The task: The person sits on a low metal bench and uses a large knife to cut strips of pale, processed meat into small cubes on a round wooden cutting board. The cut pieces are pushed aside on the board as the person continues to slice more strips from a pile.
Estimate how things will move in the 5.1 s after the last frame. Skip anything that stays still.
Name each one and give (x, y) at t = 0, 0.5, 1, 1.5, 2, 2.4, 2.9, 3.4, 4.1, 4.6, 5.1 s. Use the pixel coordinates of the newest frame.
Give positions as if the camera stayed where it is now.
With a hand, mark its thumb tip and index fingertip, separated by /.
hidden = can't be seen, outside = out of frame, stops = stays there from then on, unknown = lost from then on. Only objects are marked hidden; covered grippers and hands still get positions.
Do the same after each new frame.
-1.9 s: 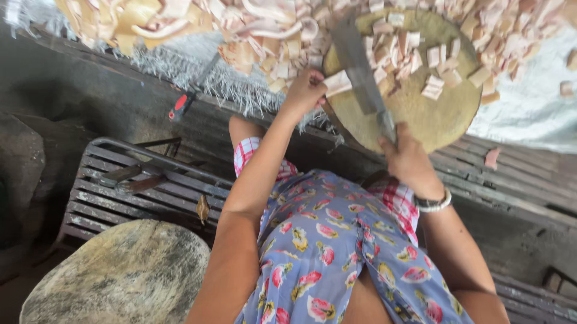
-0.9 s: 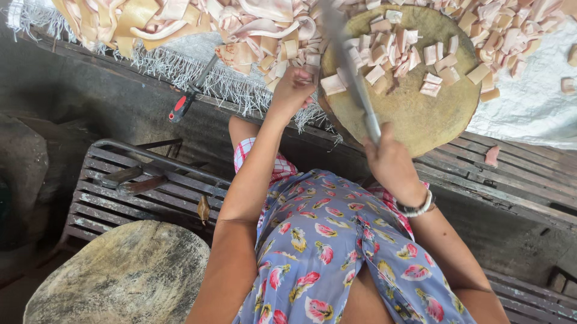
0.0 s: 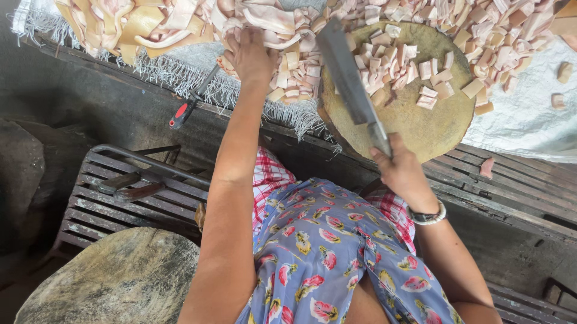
large steel cleaver: (350, 83) (370, 76) (375, 70) (368, 83) (379, 65) (381, 61) (376, 72) (368, 79) (366, 80) (364, 84) (354, 89)
folded pale meat strip: (269, 38) (276, 27) (336, 93) stops
left hand: (273, 53)/(259, 33) (284, 47)/(268, 25) (319, 109)/(317, 91) (315, 109)/(313, 101) (315, 111)/(313, 103) (315, 109)/(312, 102) (321, 107)/(318, 101) (324, 109)/(321, 101) (322, 111)/(313, 103) (325, 107)/(314, 101) (326, 108)/(318, 101)
right hand: (374, 152)/(384, 146) (383, 142)/(393, 134) (385, 134)/(392, 126) (389, 145)/(397, 145) (391, 144)/(403, 135) (397, 144)/(406, 135) (393, 148)/(403, 139) (383, 147)/(395, 143) (383, 145)/(391, 142) (384, 147)/(393, 136) (373, 149)/(389, 140)

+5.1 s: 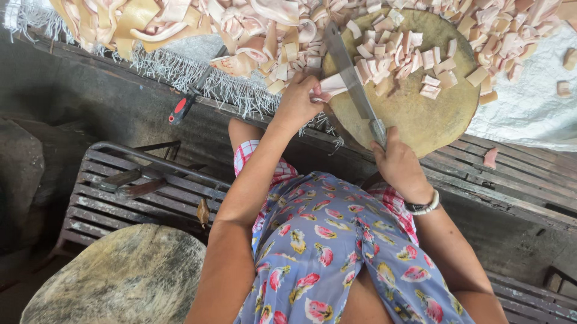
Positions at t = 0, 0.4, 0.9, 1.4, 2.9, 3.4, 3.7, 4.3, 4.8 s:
large steel cleaver: (352, 81) (385, 55) (357, 74) (372, 67) (354, 97) (348, 100) (347, 106) (335, 91) (333, 87)
folded pale meat strip: (331, 86) (331, 86) (332, 85) (340, 71) (330, 86) (325, 89) (322, 90) hidden hidden
left hand: (323, 101)/(315, 94) (325, 98)/(316, 88) (330, 98)/(327, 89) (333, 70)/(332, 64) (329, 83)/(324, 83) (325, 86)/(320, 93) (324, 91)/(321, 94) (325, 95)/(320, 95) (306, 85)/(308, 85)
right hand: (372, 142)/(388, 132) (391, 134)/(404, 124) (379, 139)/(390, 135) (385, 142)/(394, 137) (376, 169)/(385, 155) (369, 170)/(377, 152) (368, 175)/(378, 166) (359, 153)/(373, 143) (358, 146)/(373, 136)

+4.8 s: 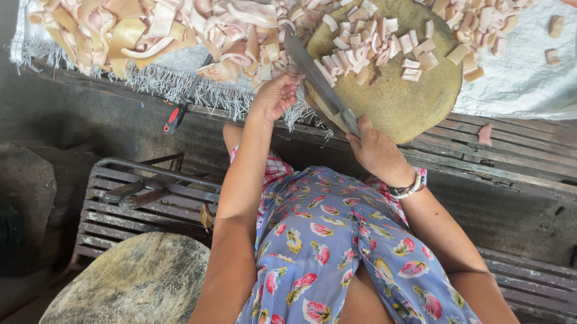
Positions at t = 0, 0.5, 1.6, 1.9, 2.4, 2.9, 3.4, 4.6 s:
large steel cleaver: (317, 79) (351, 100) (365, 77) (372, 93) (384, 63) (377, 74) (411, 57) (352, 90)
folded pale meat strip: hidden hidden hidden (347, 89) (335, 72) (336, 84) (342, 84) (336, 90)
small pink meat scrap: (293, 90) (391, 67) (482, 129) (508, 147) stops
left hand: (293, 80)/(295, 80) (393, 72)/(390, 70) (545, 138)/(566, 131) (432, 16)/(432, 12) (328, 68)/(322, 58) (324, 87)/(321, 79) (342, 96)/(331, 84) (343, 97)/(331, 85)
right hand: (348, 136)/(363, 124) (374, 150)/(388, 133) (379, 148)/(388, 129) (387, 141)/(389, 133) (400, 145)/(402, 133) (405, 137)/(411, 129) (413, 138)/(430, 121) (382, 152)/(396, 142)

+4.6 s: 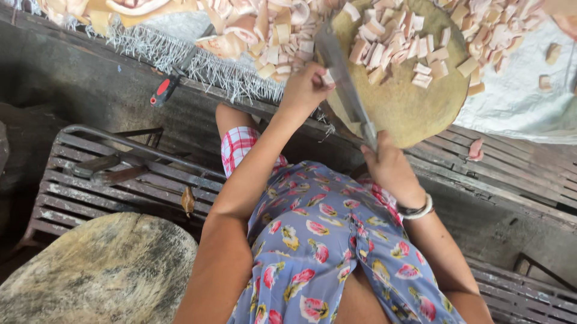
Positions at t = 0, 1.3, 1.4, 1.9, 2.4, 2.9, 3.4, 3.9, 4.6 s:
large steel cleaver: (343, 79) (371, 61) (372, 62) (377, 62) (398, 50) (387, 56) (379, 70) (376, 73) (365, 79)
long pale meat strip: hidden outside outside (329, 75) (320, 77) (324, 78) (325, 78) (326, 79) (323, 88)
left hand: (332, 87)/(322, 73) outside outside (289, 82)/(291, 77) (290, 87)/(286, 86) (290, 96)/(286, 95) (290, 98)/(287, 98) stops
right hand: (364, 146)/(379, 137) (381, 133)/(390, 129) (381, 133)/(389, 129) (386, 132)/(392, 127) (396, 134)/(409, 124) (397, 132)/(409, 130) (392, 141)/(401, 136) (392, 142)/(409, 134) (380, 135)/(393, 124)

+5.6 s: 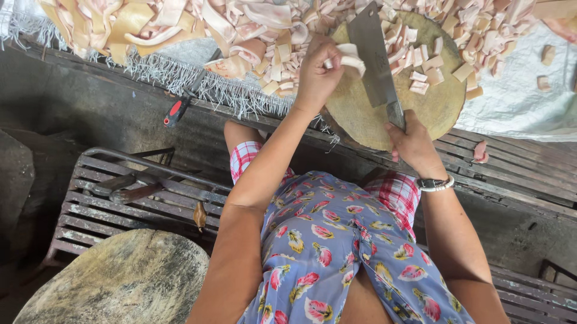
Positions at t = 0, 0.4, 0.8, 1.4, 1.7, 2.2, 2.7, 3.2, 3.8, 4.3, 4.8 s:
large steel cleaver: (373, 63) (399, 53) (363, 78) (363, 66) (378, 54) (387, 56) (365, 65) (347, 73) (334, 81) (372, 52) (336, 75)
long pale meat strip: (347, 61) (334, 79) (329, 85) (328, 78) (334, 79) (334, 80) (331, 81) (329, 82) (324, 89) (332, 74) hidden
left hand: (341, 65)/(332, 64) (308, 91)/(306, 91) (306, 89)/(303, 90) (312, 91)/(310, 91) (317, 89)/(317, 89) (321, 89)/(323, 83) (323, 91)/(320, 78) (325, 92)/(318, 77) (315, 90)/(304, 80) (319, 70)/(319, 63) (291, 52)/(285, 51)
right hand: (388, 126)/(396, 126) (402, 127)/(411, 121) (380, 138)/(390, 134) (377, 133)/(389, 130) (381, 130)/(396, 117) (389, 128)/(402, 118) (379, 128)/(390, 125) (368, 138)/(378, 130) (358, 142)/(373, 130) (385, 120)/(399, 111) (361, 134)/(372, 125)

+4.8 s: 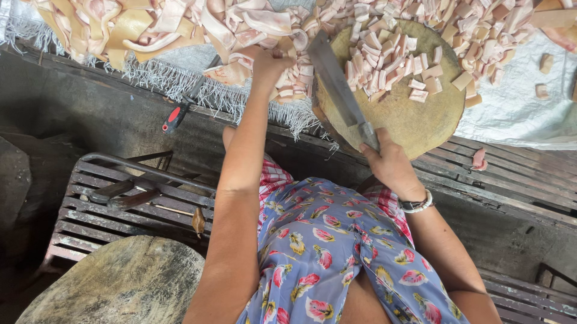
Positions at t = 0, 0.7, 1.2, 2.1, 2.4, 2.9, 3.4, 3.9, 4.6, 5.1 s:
large steel cleaver: (338, 86) (352, 80) (362, 79) (356, 84) (380, 67) (382, 65) (365, 68) (363, 79) (353, 78) (362, 63)
pale pink meat strip: hidden (290, 46) (326, 52) (327, 96) (333, 92) (334, 91) (333, 91) (334, 88) (339, 90) (332, 90)
left hand: (293, 61)/(287, 59) (288, 39)/(287, 48) (330, 67)/(328, 55) (306, 108)/(310, 104) (313, 105)/(316, 100) (318, 102)/(320, 97) (321, 98)/(324, 89) (315, 96)/(317, 90) (336, 100)/(336, 89) (332, 95)/(318, 84)
right hand: (363, 144)/(373, 136) (368, 143)/(383, 132) (374, 142)/(387, 140) (376, 141)/(391, 133) (380, 135)/(396, 124) (385, 133)/(402, 124) (379, 138)/(394, 125) (378, 140)/(390, 140) (373, 140)/(388, 134) (376, 128)/(390, 124)

